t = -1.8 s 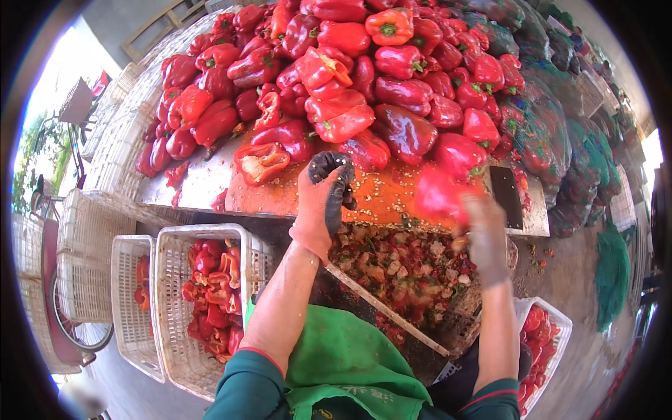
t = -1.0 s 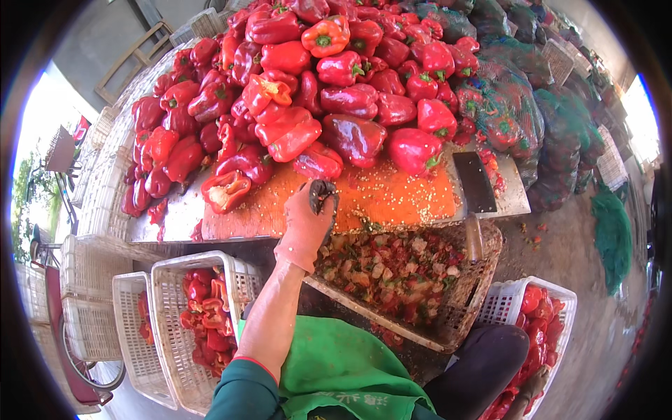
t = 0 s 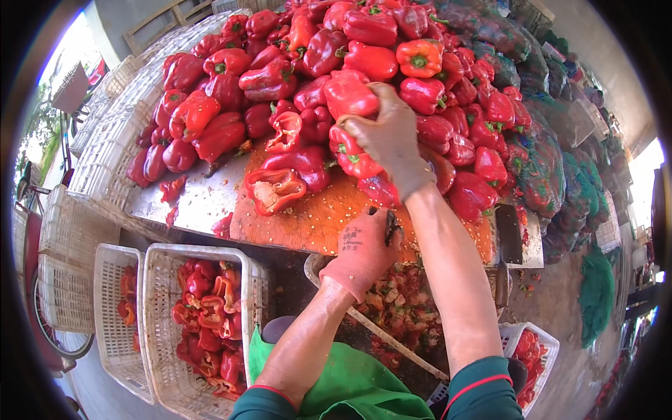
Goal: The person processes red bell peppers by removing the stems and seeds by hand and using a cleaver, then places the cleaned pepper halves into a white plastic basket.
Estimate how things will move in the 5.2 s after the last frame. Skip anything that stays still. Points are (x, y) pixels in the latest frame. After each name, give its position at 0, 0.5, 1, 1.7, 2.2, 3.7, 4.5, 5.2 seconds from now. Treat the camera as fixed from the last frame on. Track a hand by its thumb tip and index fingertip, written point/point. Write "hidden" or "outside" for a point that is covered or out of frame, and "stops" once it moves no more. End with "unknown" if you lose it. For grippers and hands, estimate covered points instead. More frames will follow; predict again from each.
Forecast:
large red bell pepper: (350, 97) (452, 253) (446, 269) (432, 263) (438, 265) (461, 245) (560, 381) hidden
left hand: (393, 232)/(385, 218) (418, 237)/(434, 218) (434, 279)/(441, 258) (423, 262)/(420, 240) (419, 251)/(426, 239) (409, 257)/(412, 255) (374, 237)/(378, 226) (412, 255)/(417, 241)
right hand: (344, 116)/(363, 88) (494, 240)/(467, 214) (482, 248)/(462, 231) (467, 252)/(456, 242) (475, 241)/(457, 235) (493, 229)/(483, 225) (571, 387)/(567, 385) (560, 340)/(565, 335)

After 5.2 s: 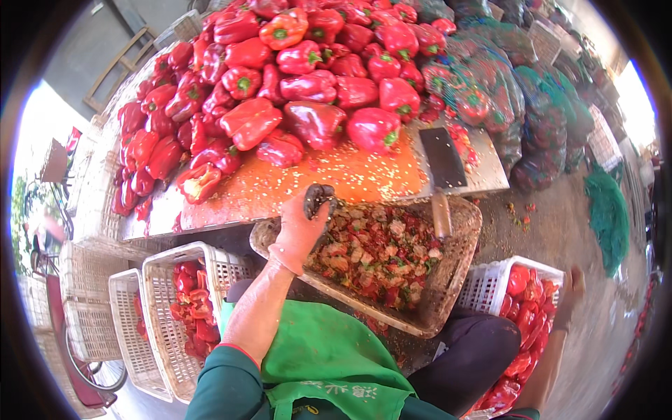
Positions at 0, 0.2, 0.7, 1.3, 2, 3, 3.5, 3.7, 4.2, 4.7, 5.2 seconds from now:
cracked red bell pepper: (250, 123) (250, 123) (251, 125) (280, 197) (300, 244) (340, 217) (347, 235) (349, 229) (337, 209) (384, 175) (384, 193)
left hand: (326, 204)/(326, 189) (312, 200)/(310, 188) (280, 196)/(274, 184) (250, 230)/(282, 152) (253, 155)/(254, 148) (328, 235)/(341, 192) (331, 251)/(350, 218) (339, 242)/(347, 212) (309, 210)/(324, 198) (320, 227)/(327, 211) (329, 220)/(316, 194)
right hand: (567, 275)/(572, 269) (469, 175)/(468, 163) (270, 144)/(262, 114) (328, 207)/(313, 161) (309, 272)/(336, 231) (368, 221)/(370, 162) (381, 191)/(352, 195) (387, 190)/(358, 192) (374, 183)/(379, 176) (426, 158)/(412, 141) (406, 169)/(412, 170)

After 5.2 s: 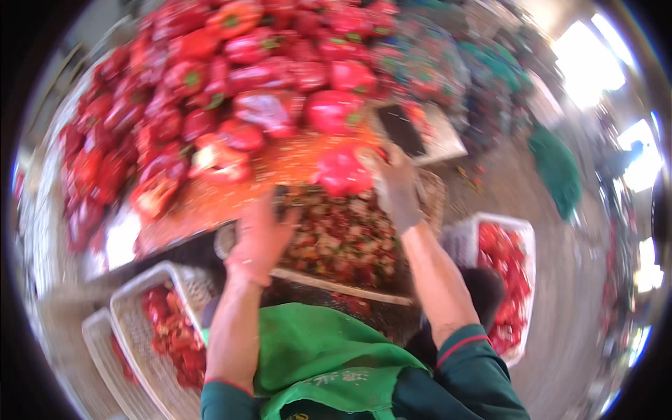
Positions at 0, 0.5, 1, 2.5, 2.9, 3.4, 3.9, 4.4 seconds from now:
cracked red bell pepper: (344, 170) (536, 227) hidden hidden hidden hidden hidden hidden
red pepper half with white core: (220, 161) (220, 161) (220, 161) (326, 199) (322, 207) (290, 229) (333, 145) hidden
left hand: (292, 210)/(272, 186) (243, 194)/(237, 175) (267, 193)/(257, 173) (301, 233)/(305, 190) (304, 226)/(305, 204) (270, 188)/(261, 184) (252, 183)/(258, 182) (195, 200)/(173, 184)
right hand: (362, 143)/(366, 143) (546, 231)/(550, 228) (516, 224)/(524, 226) (329, 152)/(317, 160) (319, 160)/(308, 162) (296, 178)/(289, 181) (356, 116)/(348, 124) (525, 241)/(536, 235)

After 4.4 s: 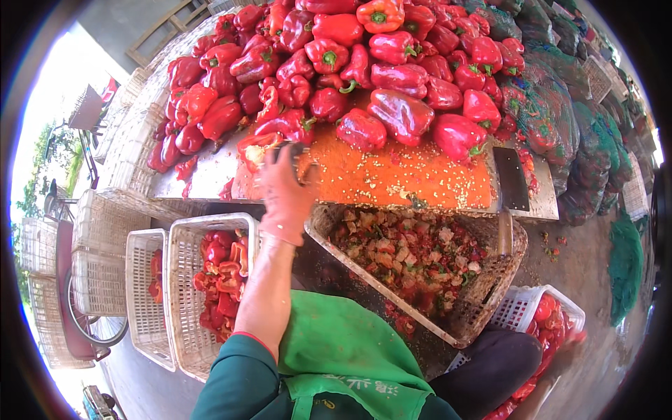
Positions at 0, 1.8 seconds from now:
open red pepper half: (257, 150) (430, 209)
left hand: (313, 169)/(297, 146) (401, 226)/(412, 209)
right hand: (571, 335)/(582, 334) (465, 175)/(462, 167)

